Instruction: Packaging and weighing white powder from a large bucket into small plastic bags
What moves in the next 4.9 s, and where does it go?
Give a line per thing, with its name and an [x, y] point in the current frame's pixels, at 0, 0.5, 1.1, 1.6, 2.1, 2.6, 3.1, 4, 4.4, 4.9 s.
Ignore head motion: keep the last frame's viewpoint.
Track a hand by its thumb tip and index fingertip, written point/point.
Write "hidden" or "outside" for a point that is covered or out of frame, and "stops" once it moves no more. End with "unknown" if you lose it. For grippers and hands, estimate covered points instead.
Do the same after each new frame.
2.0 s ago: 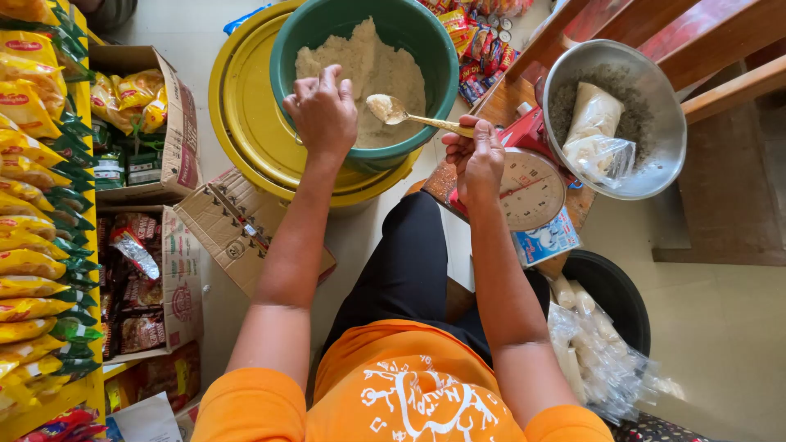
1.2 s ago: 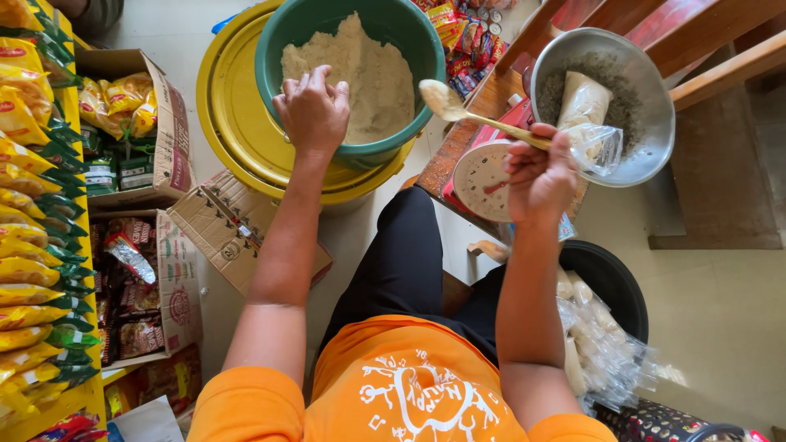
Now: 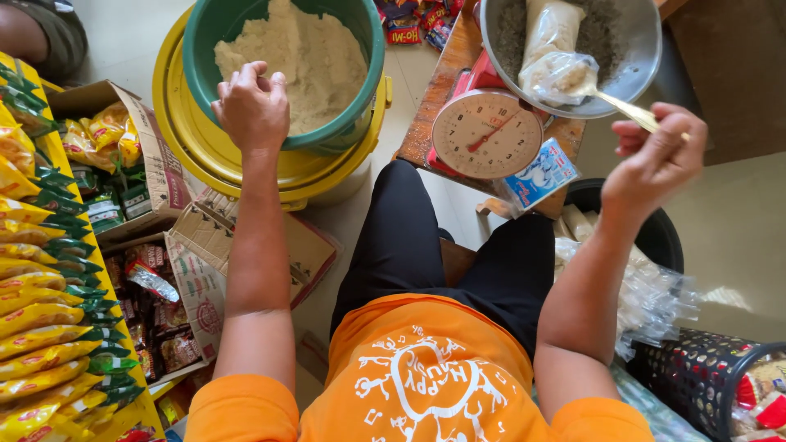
gold spoon: [617, 103] [606, 97] [502, 84] [297, 88] [315, 94] [352, 80] [518, 87] [618, 121] [610, 99] [605, 89]
left hand: [278, 76]/[267, 66] [278, 77]/[268, 68] [264, 77]/[255, 62] [245, 72]/[238, 52] [246, 72]/[236, 51] [246, 76]/[240, 56] [252, 76]/[245, 59] stops
right hand: [680, 118]/[654, 114] [636, 125]/[622, 114] [590, 105]/[565, 104] [304, 71]/[305, 75] [345, 65]/[337, 74] [415, 66]/[396, 71] [621, 97]/[585, 100] [708, 143]/[670, 139] [673, 108]/[645, 108] [653, 106]/[636, 99]

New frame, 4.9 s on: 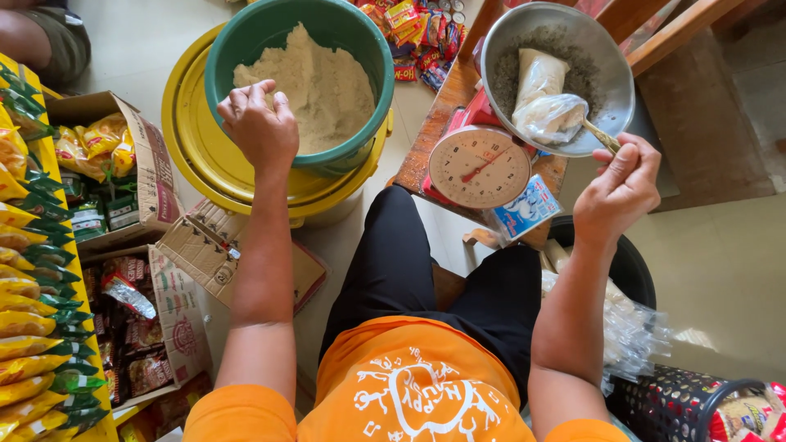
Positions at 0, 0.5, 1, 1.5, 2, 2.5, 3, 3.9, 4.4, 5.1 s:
gold spoon: [594, 130] [590, 132] [588, 131] [605, 139] [575, 118] [436, 124] [319, 130] [365, 110] [412, 100] [633, 179]
left hand: [276, 97]/[271, 84] [277, 97]/[273, 84] [278, 97]/[273, 85] [282, 95]/[273, 82] [270, 91]/[264, 74] [278, 97]/[269, 82] [278, 95]/[270, 80] [275, 94]/[268, 79] [277, 95]/[270, 81] [422, 125]/[415, 111]
right hand: [635, 147]/[620, 140] [621, 152]/[607, 146] [621, 157]/[606, 152] [650, 175]/[632, 162] [660, 160]/[629, 149] [344, 104]/[353, 109] [338, 100]/[330, 108] [417, 106]/[403, 107] [479, 104]/[461, 102] [715, 216]/[685, 204]

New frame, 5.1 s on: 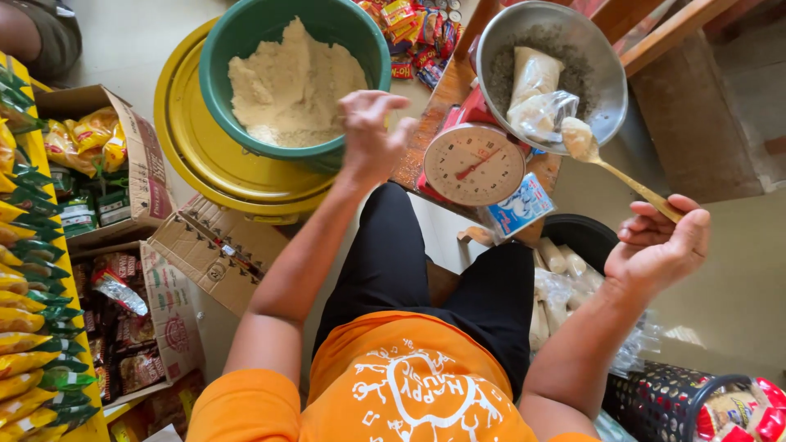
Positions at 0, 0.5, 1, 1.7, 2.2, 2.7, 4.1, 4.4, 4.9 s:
gold spoon: [621, 177] [611, 168] [589, 130] [584, 140] [637, 147] [409, 90] [328, 107] [339, 109] [352, 97]
left hand: [413, 121]/[406, 107] [541, 123]/[527, 118] [541, 120]/[532, 123] [537, 114]/[533, 120] [518, 94]/[498, 71] [289, 100]/[273, 84] [273, 97]/[269, 81] [274, 97]/[270, 82] [269, 87]/[260, 77]
right hand: [701, 213]/[672, 202] [686, 201]/[658, 192] [625, 152]/[613, 144] [609, 161]/[598, 153] [716, 191]/[687, 181] [469, 92]/[450, 93] [367, 78]/[355, 88] [385, 85]/[371, 93] [411, 85]/[394, 89]

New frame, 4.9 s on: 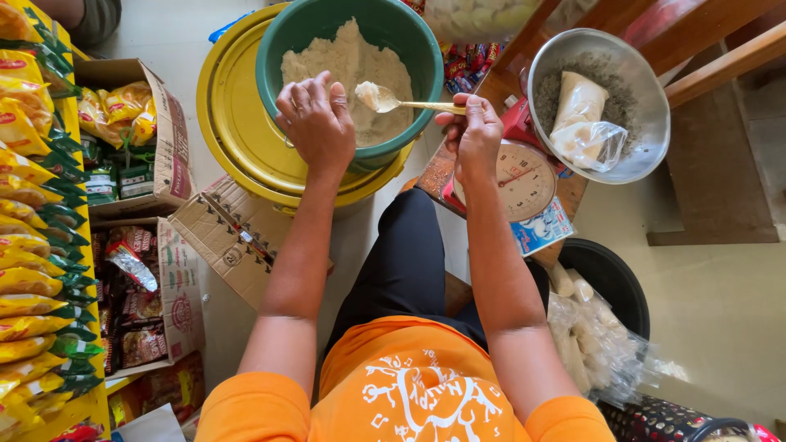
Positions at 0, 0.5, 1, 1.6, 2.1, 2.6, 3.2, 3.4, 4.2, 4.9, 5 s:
gold spoon: [413, 104] [420, 105] [421, 107] [439, 101] [454, 100] [497, 115] [579, 152] [606, 164] [666, 214] [649, 162] [649, 161]
left hand: [337, 86]/[327, 74] [337, 93]/[309, 63] [342, 94]/[321, 69] [336, 98]/[329, 75] [339, 98]/[330, 77] [339, 98]/[332, 77] [339, 98]/[333, 76] [339, 98]/[334, 78] [579, 160]/[572, 130] [579, 144]/[587, 140] [580, 142]/[588, 137]
right hand: [473, 99]/[456, 101] [477, 107]/[461, 107] [479, 109]/[463, 108] [504, 110]/[487, 106] [522, 114]/[503, 109] [577, 132]/[551, 130] [663, 183]/[634, 176] [690, 199]/[659, 189] [746, 257]/[715, 245] [679, 187]/[665, 177] [670, 188]/[657, 178]

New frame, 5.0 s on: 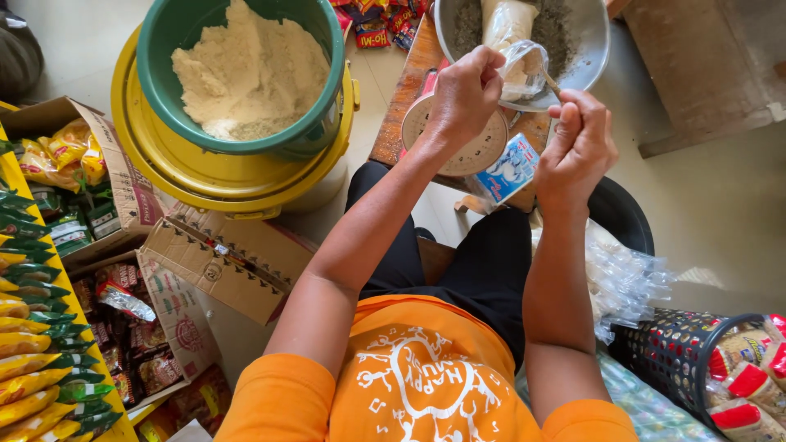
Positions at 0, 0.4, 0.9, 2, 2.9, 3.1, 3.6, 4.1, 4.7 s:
gold spoon: [549, 81] [549, 83] [548, 95] [574, 101] [263, 109] [292, 84] [366, 67] [524, 94] [605, 135]
left hand: [494, 75]/[500, 67] [494, 76]/[503, 68] [497, 77]/[506, 69] [222, 65]/[205, 46] [204, 73]/[186, 56] [208, 74]/[191, 58] [207, 74]/[194, 61] [218, 71]/[211, 59] [461, 122]/[478, 99]
right hand: [575, 106]/[564, 97] [583, 125]/[572, 113] [584, 123]/[570, 114] [683, 145]/[644, 132] [277, 71]/[277, 84] [327, 60]/[319, 68] [454, 56]/[426, 62] [637, 108]/[595, 109] [708, 169]/[669, 160]

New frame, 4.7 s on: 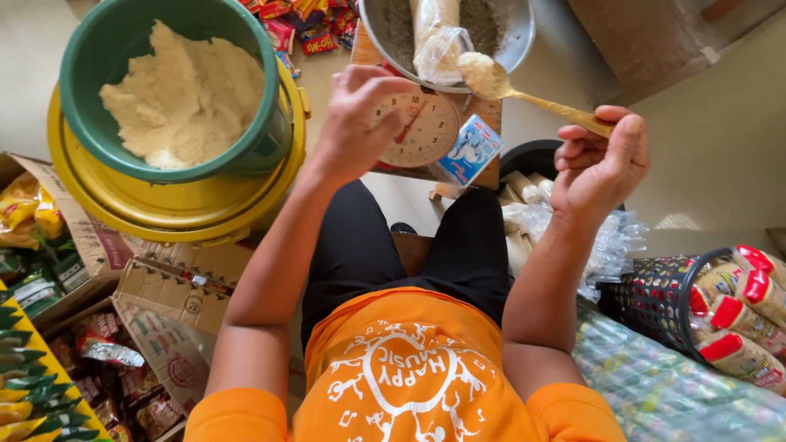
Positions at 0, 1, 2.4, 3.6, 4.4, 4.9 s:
gold spoon: [538, 103] [499, 67] [405, 54] [233, 84] [554, 92] [493, 58]
left hand: [401, 113]/[411, 88] [442, 68]/[448, 50] [187, 72]/[134, 37] [153, 111]/[111, 92] [349, 81]/[336, 68] [436, 55]/[428, 65]
right hand: [634, 119]/[600, 117] [541, 64]/[523, 66] [492, 53]/[469, 58] [284, 44]/[268, 52] [655, 93]/[616, 96] [562, 51]/[539, 57]

